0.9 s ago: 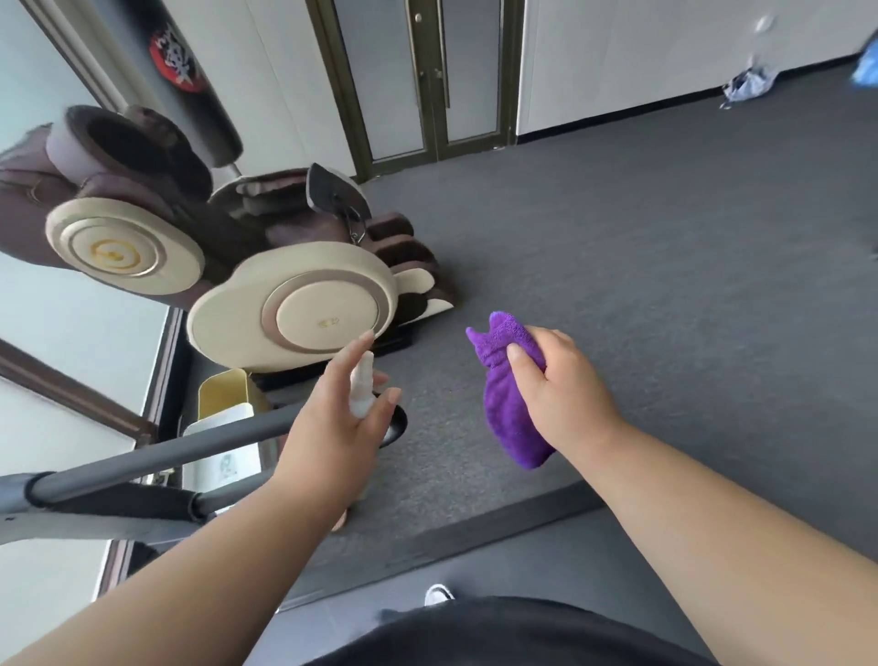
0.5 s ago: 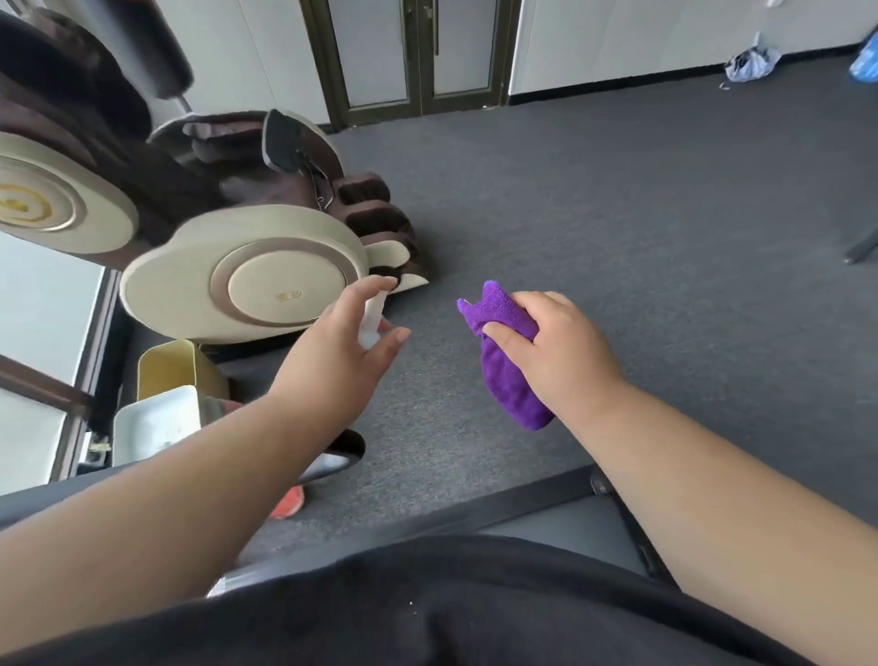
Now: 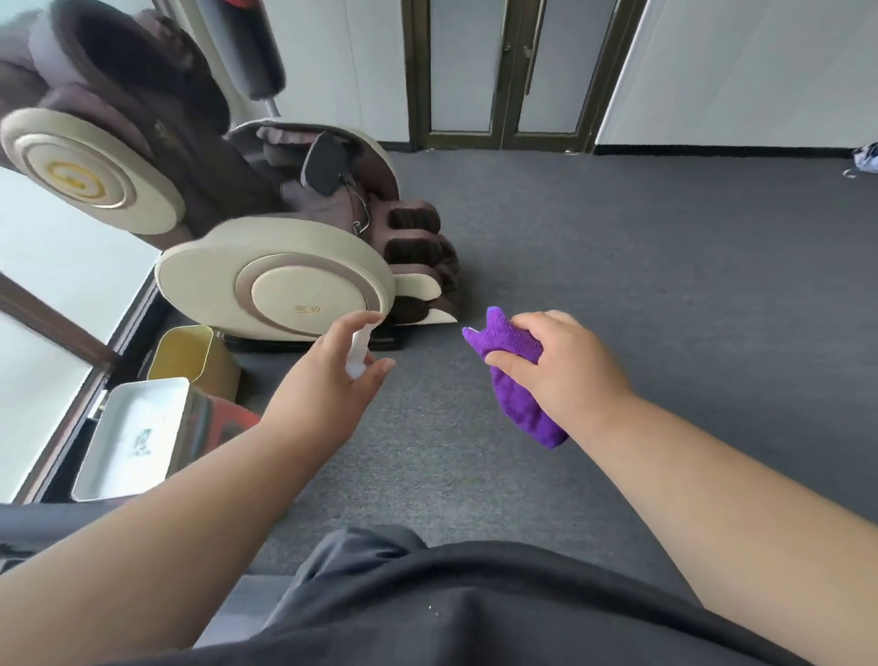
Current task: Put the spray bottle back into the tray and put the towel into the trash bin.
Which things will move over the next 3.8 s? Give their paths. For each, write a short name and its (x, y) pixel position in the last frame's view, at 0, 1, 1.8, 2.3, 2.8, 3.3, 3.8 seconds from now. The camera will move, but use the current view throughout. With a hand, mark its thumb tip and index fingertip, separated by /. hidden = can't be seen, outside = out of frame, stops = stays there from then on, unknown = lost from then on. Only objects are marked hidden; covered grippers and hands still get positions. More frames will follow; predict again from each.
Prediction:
small white spray bottle: (358, 352) (321, 272) (209, 279) (115, 340) (84, 412) (85, 468) (88, 475)
purple towel: (516, 378) (371, 255) (228, 250) (133, 304) (109, 364) (109, 417) (93, 412)
left hand: (390, 363)/(379, 319) (342, 271)/(324, 247) (223, 289)/(180, 262) (137, 339)/(72, 328) (94, 402)/(76, 408) (96, 460)/(77, 462) (98, 450)/(65, 488)
right hand: (487, 354)/(502, 333) (354, 253)/(354, 240) (214, 256)/(205, 251) (118, 314)/(110, 311) (94, 374)/(94, 370) (95, 428)/(93, 425) (75, 423)/(74, 419)

